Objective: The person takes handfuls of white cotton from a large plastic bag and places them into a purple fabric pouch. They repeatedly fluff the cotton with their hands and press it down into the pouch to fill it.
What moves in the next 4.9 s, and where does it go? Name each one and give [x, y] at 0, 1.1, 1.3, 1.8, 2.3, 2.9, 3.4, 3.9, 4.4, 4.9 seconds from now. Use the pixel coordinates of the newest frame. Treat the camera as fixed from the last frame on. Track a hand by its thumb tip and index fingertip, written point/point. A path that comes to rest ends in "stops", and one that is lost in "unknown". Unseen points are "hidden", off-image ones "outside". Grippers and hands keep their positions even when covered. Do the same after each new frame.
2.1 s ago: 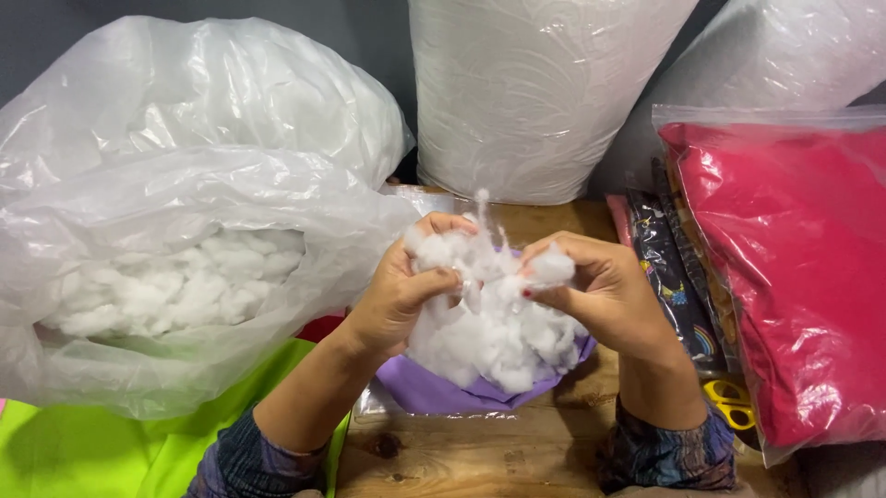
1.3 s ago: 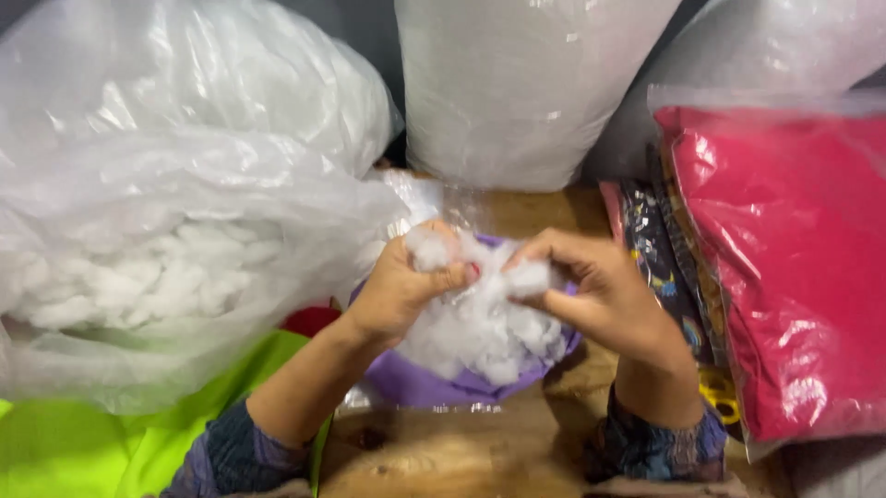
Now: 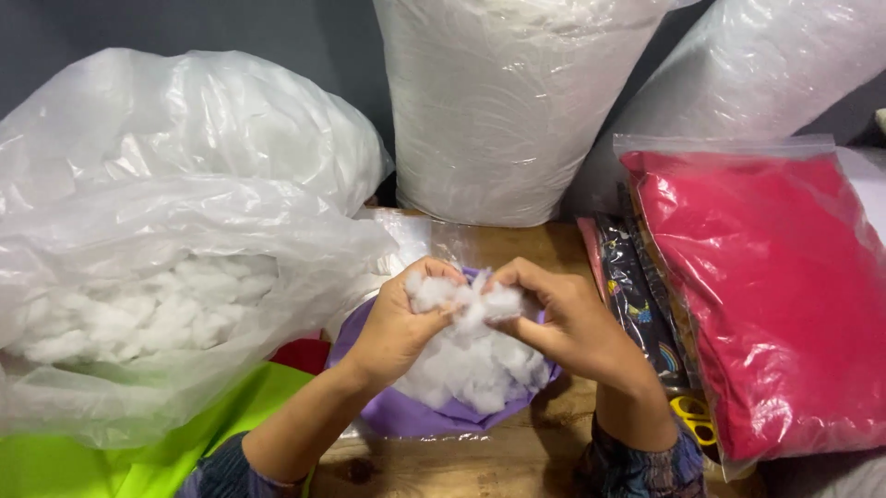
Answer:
handful of white cotton: [464, 297] [373, 300] [398, 303] [429, 290] [445, 303] [449, 303] [454, 316] [461, 308] [456, 313] [462, 336]
left hand: [470, 308]/[459, 289] [423, 328]/[399, 291] [437, 329]/[417, 300] [459, 308]/[445, 290] [463, 328]/[465, 285] [447, 330]/[468, 260] [445, 340]/[471, 265] [446, 333]/[470, 278] [451, 344]/[465, 268] [452, 360]/[457, 258]
right hand: [489, 323]/[490, 298] [496, 339]/[482, 299] [439, 324]/[434, 322] [518, 354]/[497, 297] [483, 332]/[474, 282] [509, 297]/[506, 294] [476, 341]/[462, 315] [575, 300]/[572, 296] [486, 327]/[495, 320] [465, 346]/[452, 317]

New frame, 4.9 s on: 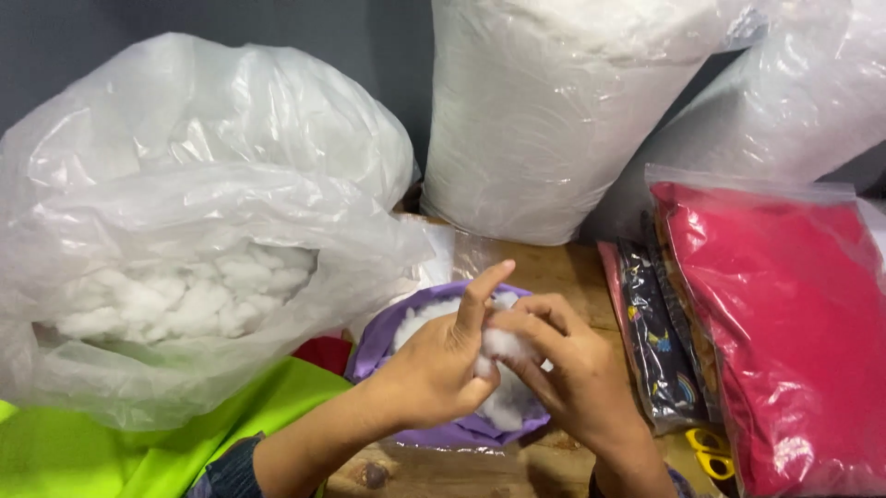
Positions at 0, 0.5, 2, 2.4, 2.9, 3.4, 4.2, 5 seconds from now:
handful of white cotton: [503, 343] [597, 318] [645, 296] [494, 312] [484, 296] [510, 326] [485, 307] [491, 322]
left hand: [488, 366]/[504, 265] [477, 318]/[481, 233] [485, 297]/[472, 289] [496, 318]/[481, 302] [473, 317]/[477, 274] [457, 308]/[480, 269] [490, 331]/[485, 259] [478, 321]/[496, 304]
right hand: [504, 353]/[494, 323] [633, 324]/[618, 310] [674, 305]/[678, 291] [486, 332]/[488, 299] [474, 338]/[484, 283] [547, 316]/[552, 311] [498, 311]/[502, 293] [527, 349]/[519, 326]

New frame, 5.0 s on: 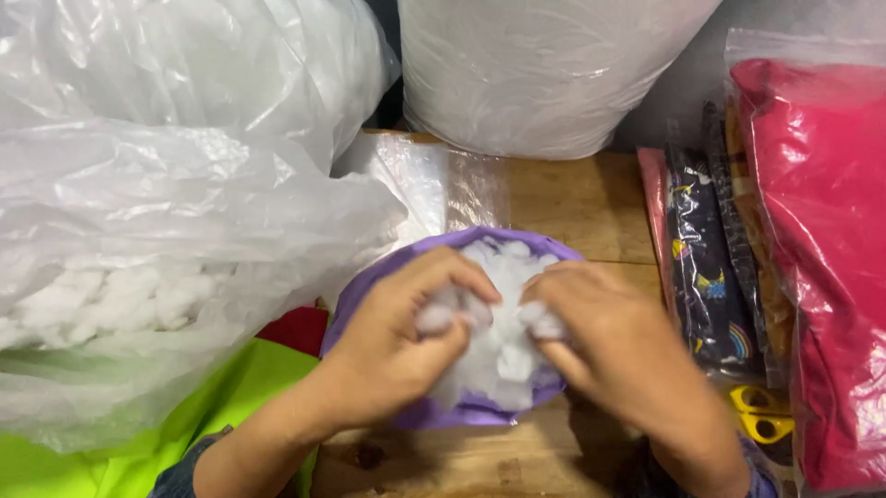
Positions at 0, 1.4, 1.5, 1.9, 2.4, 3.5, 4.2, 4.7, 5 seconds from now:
handful of white cotton: [487, 315] [495, 352] [512, 330] [487, 291] [458, 286] [470, 320] hidden hidden hidden
left hand: [464, 326]/[490, 306] [470, 385]/[510, 267] [473, 353]/[506, 247] [511, 314]/[503, 275] [488, 298]/[467, 283] [473, 344]/[500, 258] [463, 346]/[456, 280] [513, 368]/[499, 286] [470, 302]/[452, 256]
right hand: [538, 338]/[528, 309] [562, 361]/[564, 349] [601, 326]/[601, 330] [534, 314]/[531, 296] [708, 349]/[782, 299] [496, 359]/[480, 340] [485, 337]/[478, 283] [522, 364]/[522, 289] [483, 295]/[485, 250]

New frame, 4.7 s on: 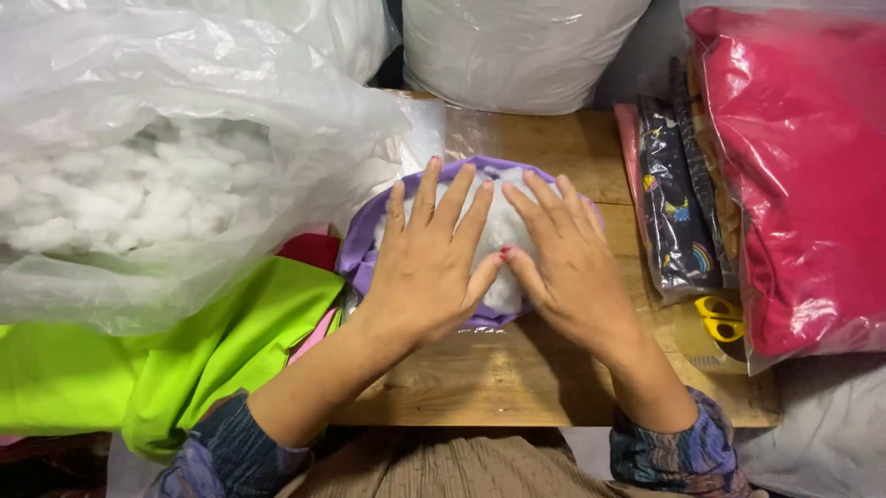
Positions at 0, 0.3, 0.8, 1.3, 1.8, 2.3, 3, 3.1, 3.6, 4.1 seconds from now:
handful of white cotton: hidden hidden hidden hidden [208, 188] [165, 200] [215, 193] [235, 179] [539, 182] [500, 128]
left hand: [501, 258]/[486, 187] [463, 232]/[446, 193] [482, 237]/[472, 187] [211, 262]/[193, 208] [200, 210]/[204, 210] [153, 205]/[131, 149] [180, 183]/[222, 162] [190, 195]/[234, 176] [519, 154]/[549, 179] [504, 142]/[506, 101]
right hand: [508, 254]/[506, 190] [475, 221]/[475, 184] [495, 226]/[506, 171] [220, 235]/[188, 206] [234, 208]/[239, 213] [171, 191]/[131, 174] [175, 215]/[164, 164] [199, 221]/[183, 180] [530, 227]/[551, 192] [497, 185]/[488, 163]

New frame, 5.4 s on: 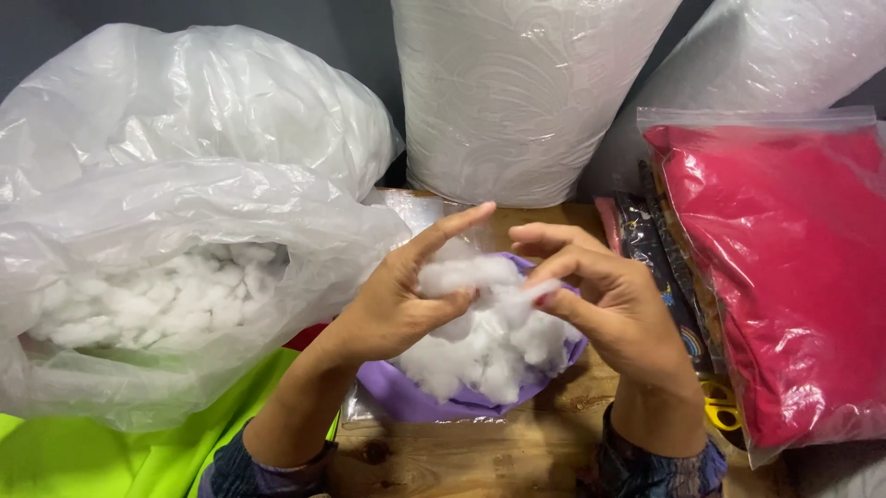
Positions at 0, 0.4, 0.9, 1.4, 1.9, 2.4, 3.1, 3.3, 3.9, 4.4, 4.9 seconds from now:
handful of white cotton: [478, 281] [485, 278] [460, 304] [448, 281] [454, 279] [415, 256] [459, 266] [444, 251] [458, 253] [453, 261] [473, 245]
left hand: [477, 291]/[492, 210] [470, 283]/[495, 253] [460, 317]/[476, 286] [453, 302]/[467, 273] [456, 311]/[479, 245] [425, 257]/[431, 238] [479, 284]/[472, 259] [455, 235]/[451, 233] [473, 256]/[465, 242] [475, 251]/[494, 247] [458, 258]/[443, 245]
right hand: [535, 294]/[526, 296] [545, 277]/[544, 272] [491, 301]/[495, 291] [477, 319]/[474, 293] [489, 305]/[476, 277] [619, 274]/[644, 227] [515, 276]/[515, 278] [549, 273]/[560, 274] [516, 295]/[509, 292] [484, 310]/[480, 314] [546, 251]/[563, 248]

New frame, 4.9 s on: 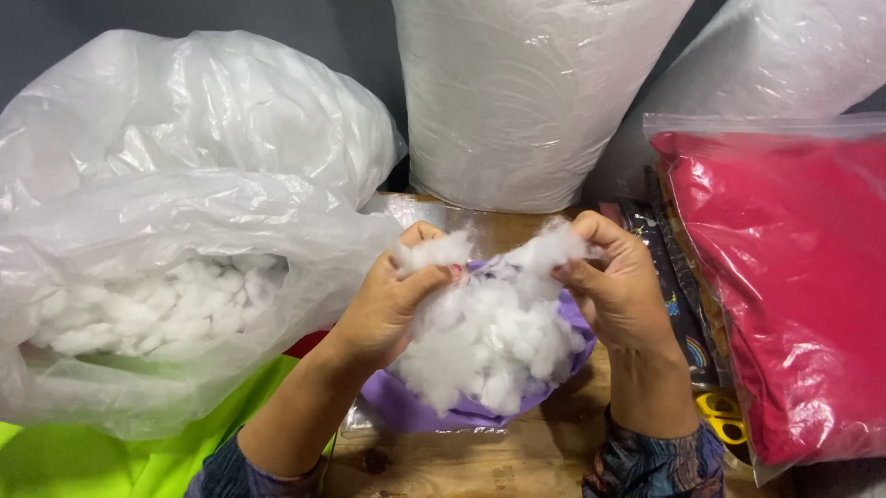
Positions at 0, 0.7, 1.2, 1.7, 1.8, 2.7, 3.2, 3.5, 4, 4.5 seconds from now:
handful of white cotton: [478, 257] [471, 305] [479, 307] [470, 308] [469, 310] [466, 294] [472, 304] [483, 298] [457, 301] [475, 289]
left hand: [463, 271]/[447, 258] [481, 328]/[471, 295] [469, 342]/[482, 296] [455, 331]/[487, 265] [457, 332]/[490, 264] [466, 321]/[454, 274] [469, 336]/[458, 299] [459, 314]/[450, 285] stops
right hand: [552, 265]/[569, 262] [552, 348]/[540, 280] [547, 315]/[537, 310] [510, 334]/[485, 292] [508, 325]/[495, 315] [542, 309]/[536, 287] [521, 300]/[508, 296] [587, 293]/[574, 292] [492, 333]/[488, 332] [560, 284]/[570, 270]

